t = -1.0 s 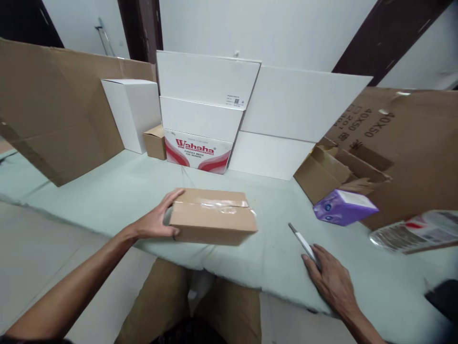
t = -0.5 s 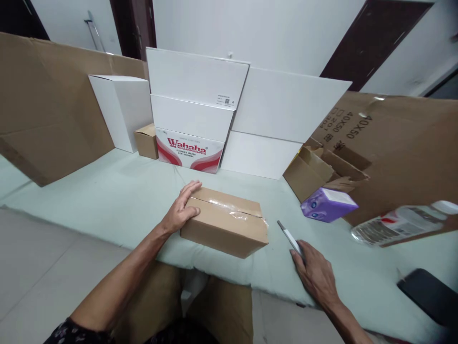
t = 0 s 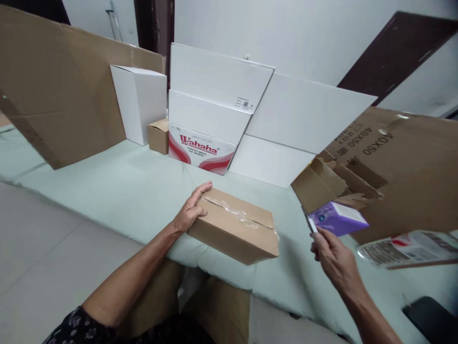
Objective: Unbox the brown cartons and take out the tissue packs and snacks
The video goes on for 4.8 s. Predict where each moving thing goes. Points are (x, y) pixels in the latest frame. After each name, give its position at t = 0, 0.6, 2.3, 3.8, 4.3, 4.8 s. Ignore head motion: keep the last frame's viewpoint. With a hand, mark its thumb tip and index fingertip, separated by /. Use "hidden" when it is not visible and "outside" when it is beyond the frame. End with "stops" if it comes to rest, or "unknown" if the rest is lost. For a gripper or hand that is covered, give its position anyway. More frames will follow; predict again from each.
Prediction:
brown cardboard carton: (235, 226) (225, 226) (232, 224) (236, 235) (237, 238) (237, 231)
white utility knife: (312, 225) (220, 203) (294, 234) (353, 299) stops
left hand: (203, 213)/(212, 186) (203, 215)/(213, 189) (200, 213)/(209, 193) (197, 227)/(203, 219) (205, 236)/(215, 225) (203, 236)/(216, 226)
right hand: (310, 231)/(303, 228) (231, 207)/(233, 210) (300, 234)/(298, 242) (273, 268)/(271, 270) (262, 240)/(248, 234) (247, 222)/(247, 203)

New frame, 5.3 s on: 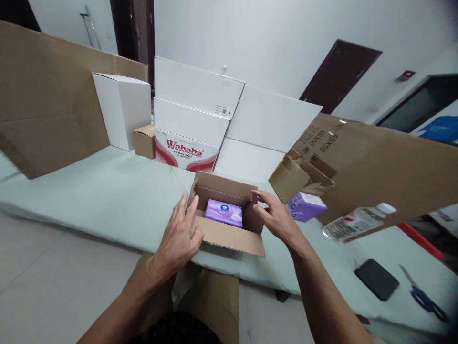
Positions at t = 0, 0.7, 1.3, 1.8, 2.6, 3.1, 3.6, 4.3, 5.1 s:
brown cardboard carton: (225, 220) (221, 219) (222, 219) (223, 225) (231, 198) stops
purple tissue pack: (224, 213) (224, 213) (217, 212) (235, 193) (250, 248) (285, 266) (284, 250) (337, 227) (313, 219)
left hand: (194, 226)/(197, 197) (195, 226)/(180, 196) (195, 226)/(185, 198) (200, 217)/(190, 193) (227, 274)/(201, 193) (234, 273)/(220, 209) (234, 264)/(216, 209) (255, 229)/(245, 189) (234, 225)/(230, 197)
right hand: (256, 204)/(249, 191) (244, 224)/(237, 207) (224, 223)/(218, 204) (242, 197)/(244, 174) (256, 259)/(257, 254) (271, 285)/(296, 252) (271, 268)/(290, 241) (309, 235)/(318, 213) (295, 239)/(312, 219)

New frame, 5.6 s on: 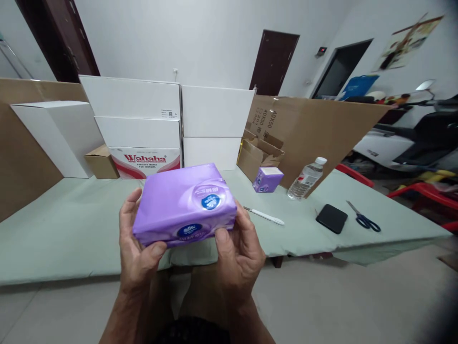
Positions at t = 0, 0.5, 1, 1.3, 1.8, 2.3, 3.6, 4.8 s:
brown cardboard carton: (174, 191) (174, 191) (188, 208) (202, 204) (308, 196) (304, 195) (257, 159) (252, 160)
purple tissue pack: (185, 205) (117, 212) (85, 215) (120, 214) (179, 216) (197, 215) (213, 210) hidden
left hand: (165, 238)/(140, 193) (103, 229)/(100, 201) (70, 230)/(60, 204) (109, 222)/(94, 199) (166, 226)/(159, 204) (184, 225)/(173, 203) (199, 219)/(189, 205) (211, 247)/(213, 230)
right hand: (218, 228)/(225, 199) (234, 226)/(234, 211) (214, 213)/(215, 213) (229, 208)/(232, 219) (329, 216)/(327, 223) (314, 207)/(314, 213) (255, 172)/(261, 160) unknown

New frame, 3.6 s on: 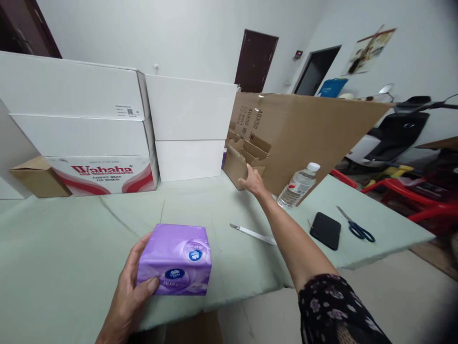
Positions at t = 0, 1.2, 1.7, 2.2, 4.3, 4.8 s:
brown cardboard carton: (40, 178) (40, 178) (40, 178) (40, 178) (40, 178) (23, 201)
purple tissue pack: (176, 259) hidden (246, 184) stops
left hand: (157, 272)/(153, 237) (186, 289)/(188, 265) (184, 287)/(188, 268) (191, 286)/(192, 261) unknown

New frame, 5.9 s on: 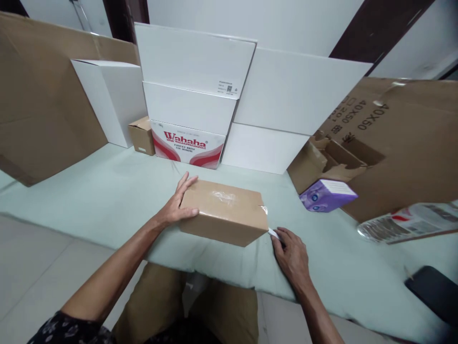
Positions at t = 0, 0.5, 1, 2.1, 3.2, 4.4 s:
brown cardboard carton: (223, 212) (226, 217) (231, 216) (231, 220) (219, 215) (226, 215)
white utility knife: (274, 234) (275, 233) (309, 217) (223, 200) (296, 219) (283, 247)
left hand: (198, 212)/(198, 178) (195, 210)/(199, 183) (194, 205)/(201, 186) (194, 205)/(201, 185) (192, 205)/(198, 187) (192, 210)/(189, 200)
right hand: (274, 236)/(271, 231) (274, 236)/(270, 231) (301, 224)/(295, 222) (241, 199)/(238, 204) (308, 226)/(298, 220) (270, 231)/(269, 218)

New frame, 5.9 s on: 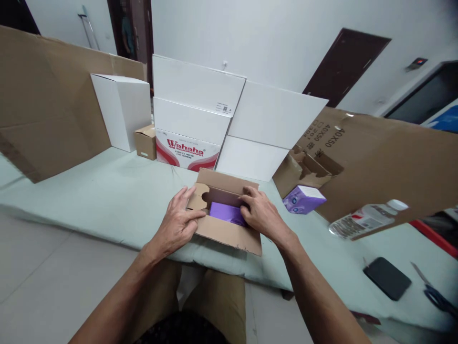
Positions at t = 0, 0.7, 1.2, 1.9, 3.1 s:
left hand: (192, 218)/(205, 215) (193, 220)/(186, 194) stops
right hand: (243, 206)/(236, 200) (264, 213)/(257, 209) (244, 221)/(231, 207) (238, 222)/(233, 216) unknown

